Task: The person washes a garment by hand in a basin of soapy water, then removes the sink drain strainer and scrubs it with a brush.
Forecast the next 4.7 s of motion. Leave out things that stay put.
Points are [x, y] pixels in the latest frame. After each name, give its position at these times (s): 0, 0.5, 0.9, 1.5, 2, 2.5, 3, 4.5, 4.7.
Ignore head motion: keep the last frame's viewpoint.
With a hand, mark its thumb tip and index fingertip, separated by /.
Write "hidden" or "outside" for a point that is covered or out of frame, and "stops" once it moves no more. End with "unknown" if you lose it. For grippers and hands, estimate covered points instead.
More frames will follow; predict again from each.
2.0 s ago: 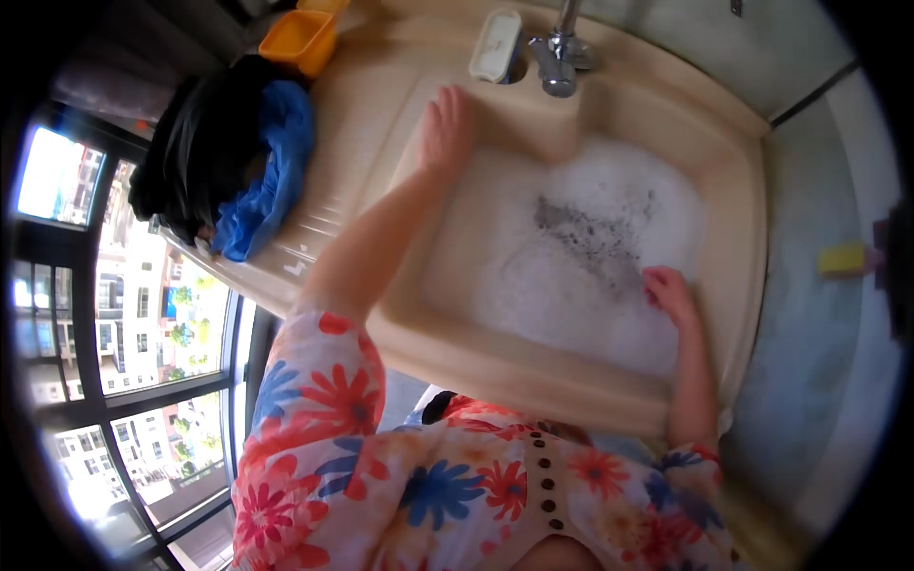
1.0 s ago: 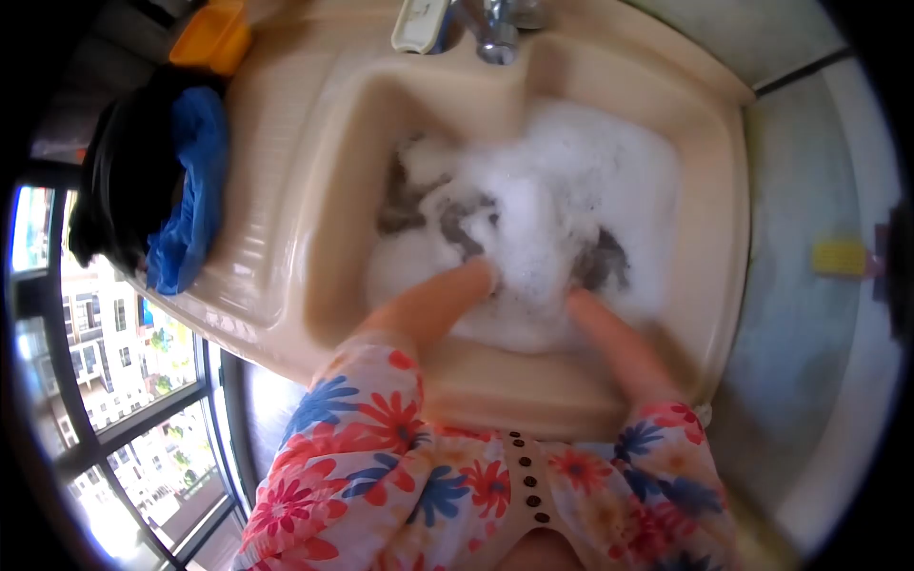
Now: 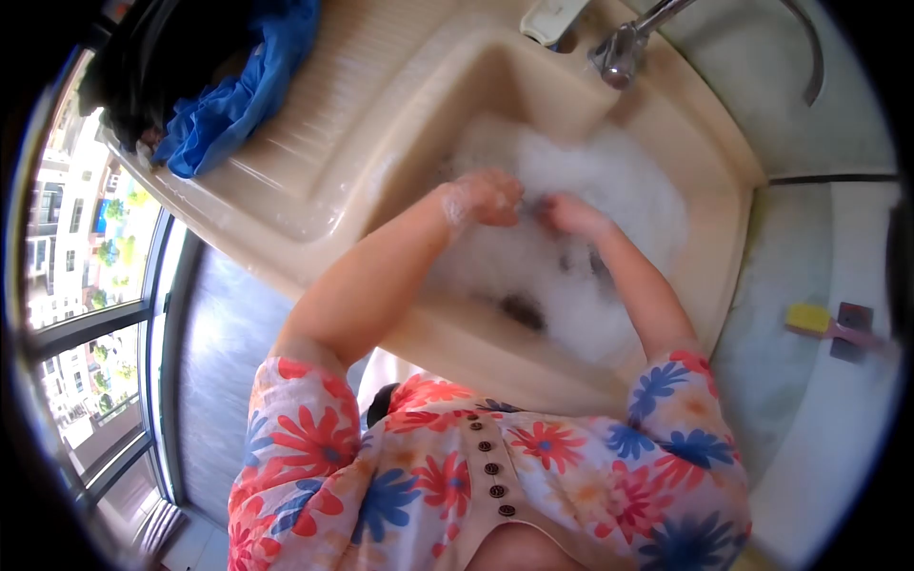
round metal drain strainer: [530, 206] [530, 172] [512, 171] hidden hidden hidden [528, 210] [609, 218] [622, 218]
left hand: [514, 221]/[518, 191] [512, 167]/[535, 144] [495, 159]/[510, 140] [483, 200]/[485, 199] [474, 215]/[472, 214] [493, 210]/[492, 209] [529, 205]/[528, 202] [516, 225]/[523, 205] [570, 291]/[598, 266]
right hand: [539, 221]/[538, 218] [591, 169]/[581, 165] [549, 212]/[539, 213] [554, 221]/[561, 213] [462, 221]/[447, 214] [456, 237]/[438, 228] [529, 215]/[527, 199] [605, 223]/[599, 216] [614, 220]/[611, 213]

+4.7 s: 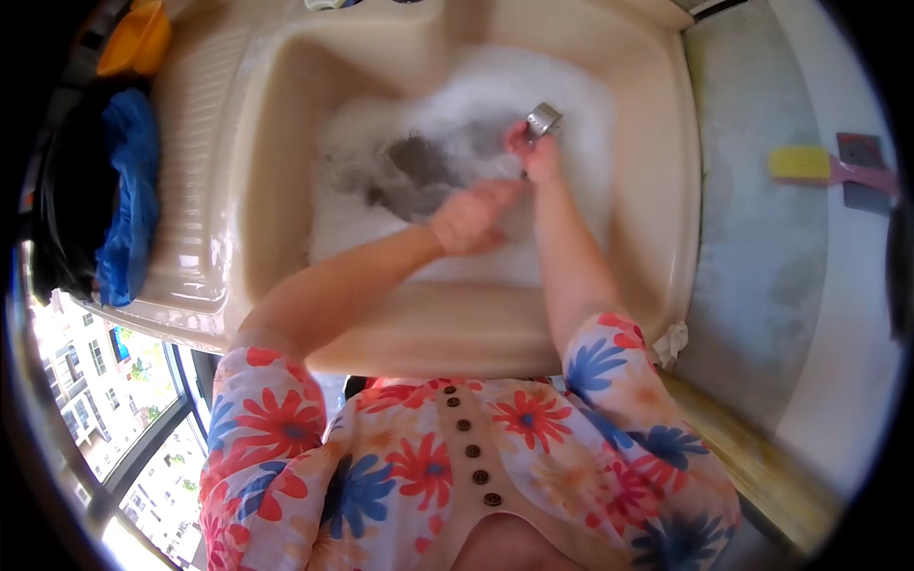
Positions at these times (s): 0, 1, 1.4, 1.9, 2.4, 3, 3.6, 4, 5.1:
round metal drain strainer: [541, 121] [447, 173] [383, 167] [328, 204] [329, 210] [321, 147] [327, 115] [382, 159] [420, 159]
left hand: [494, 229]/[513, 189] [442, 159]/[441, 151] [359, 163]/[378, 146] [321, 182]/[330, 185] [324, 188]/[336, 190] [293, 135]/[303, 117] [303, 118]/[311, 91] [359, 150]/[371, 137] [430, 139]/[439, 146]
right hand: [533, 127]/[526, 122] [462, 166]/[457, 153] [488, 171]/[491, 166] [359, 111]/[363, 100] [295, 50]/[289, 69] [328, 78]/[321, 92] [386, 190]/[387, 181] [455, 194]/[455, 189] [433, 121]/[425, 124]

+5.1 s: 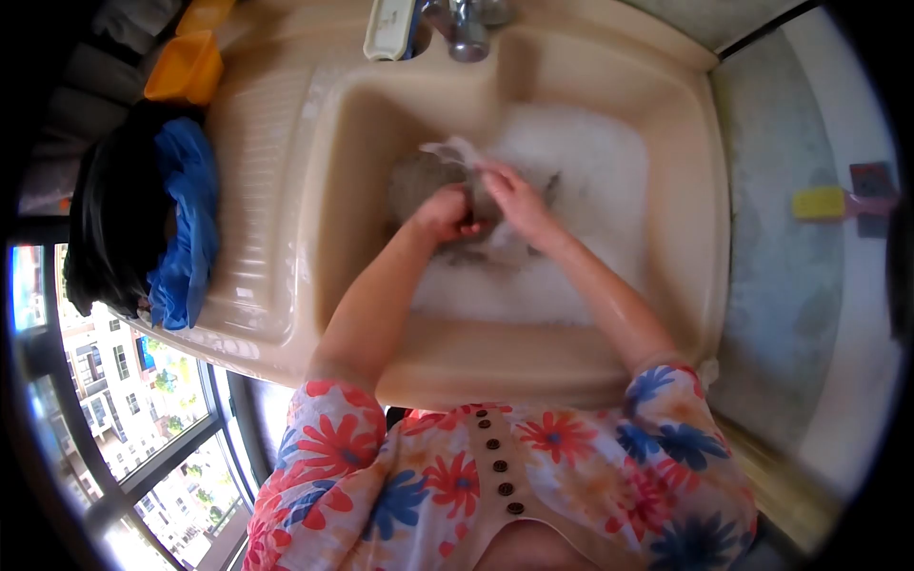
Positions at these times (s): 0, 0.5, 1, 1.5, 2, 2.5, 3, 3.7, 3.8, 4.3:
round metal drain strainer: [478, 210] [448, 209] [462, 191] [434, 237] [432, 207] [427, 209] [426, 203] [423, 193] [423, 192] [421, 185]
white scrub brush with blue bristles: [393, 27] [393, 27] [393, 27] [390, 11] [436, 147] [527, 185] [446, 189] [441, 200] [439, 186] [523, 204]
left hand: [488, 192]/[496, 198] [454, 206]/[454, 203] [444, 191]/[449, 178] [419, 228]/[422, 222] [426, 187]/[440, 190] [426, 177]/[438, 187] [423, 174]/[439, 178] [418, 178]/[440, 187] [416, 174]/[440, 182] [409, 163]/[429, 173]
right hand: [493, 177]/[483, 178] [517, 193]/[522, 193] [474, 166]/[457, 175] [360, 43]/outside [431, 150]/[415, 127] [507, 188]/[519, 170] [441, 185]/[454, 165] [435, 198]/[448, 168] [428, 184]/[441, 156] [506, 220]/[512, 199]

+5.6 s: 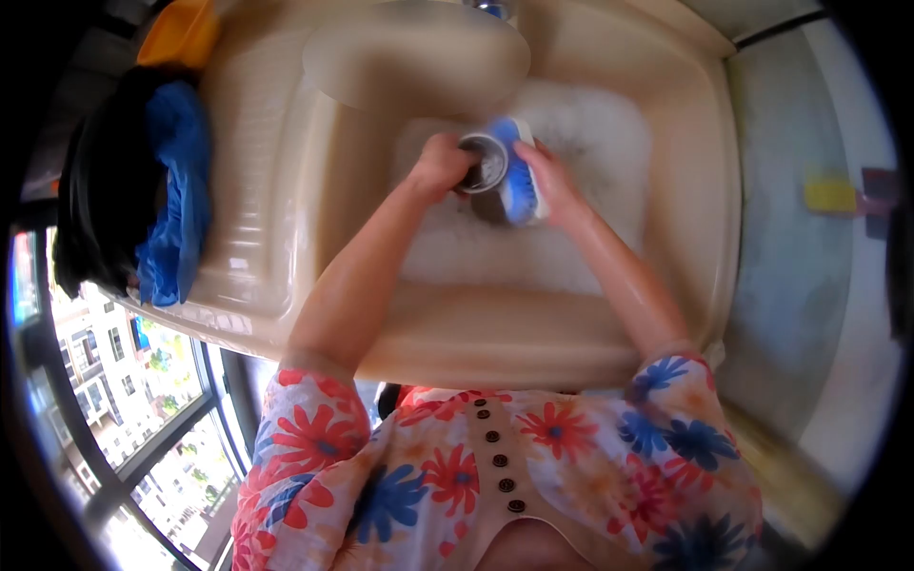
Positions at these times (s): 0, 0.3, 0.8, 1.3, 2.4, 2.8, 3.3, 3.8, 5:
round metal drain strainer: [480, 163] [485, 156] [505, 168] [473, 134] [468, 158] [466, 195] [466, 198] [452, 200] [437, 192]
white scrub brush with blue bristles: [520, 171] [514, 150] [521, 132] [535, 195] [592, 193] [359, 35] [367, 5] [367, 5] hidden
left hand: [480, 155]/[483, 159] [474, 145]/[474, 144] [493, 160]/[491, 156] [452, 135]/[459, 123] [451, 149]/[460, 139] [455, 181]/[462, 178] [461, 180]/[472, 177] [452, 183]/[463, 179] [429, 175]/[443, 173]
right hand: [518, 138]/[503, 132] [514, 124]/[501, 122] [511, 109]/[496, 108] [522, 172]/[513, 167] [591, 193]/[586, 153] [376, 44]/[339, 21] [514, 124]/[505, 112] [575, 176]/[582, 170] [585, 270]/[583, 258]

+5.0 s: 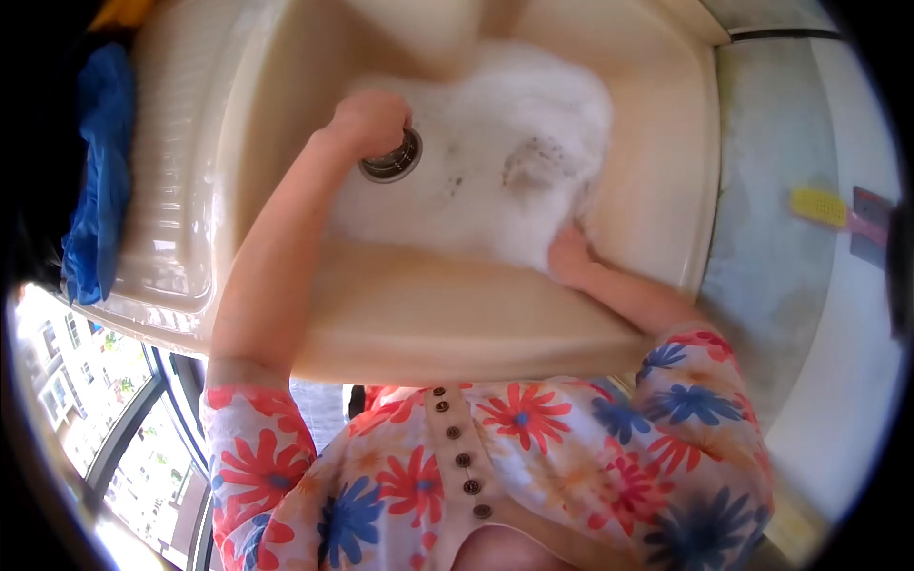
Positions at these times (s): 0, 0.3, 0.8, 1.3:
left hand: [382, 131]/[398, 129] [381, 131]/[399, 128] [379, 129]/[395, 126] [376, 111]/[380, 110]
right hand: [547, 243]/[546, 230] [498, 140]/[503, 144] [540, 141]/[546, 128] [539, 213]/[542, 211]

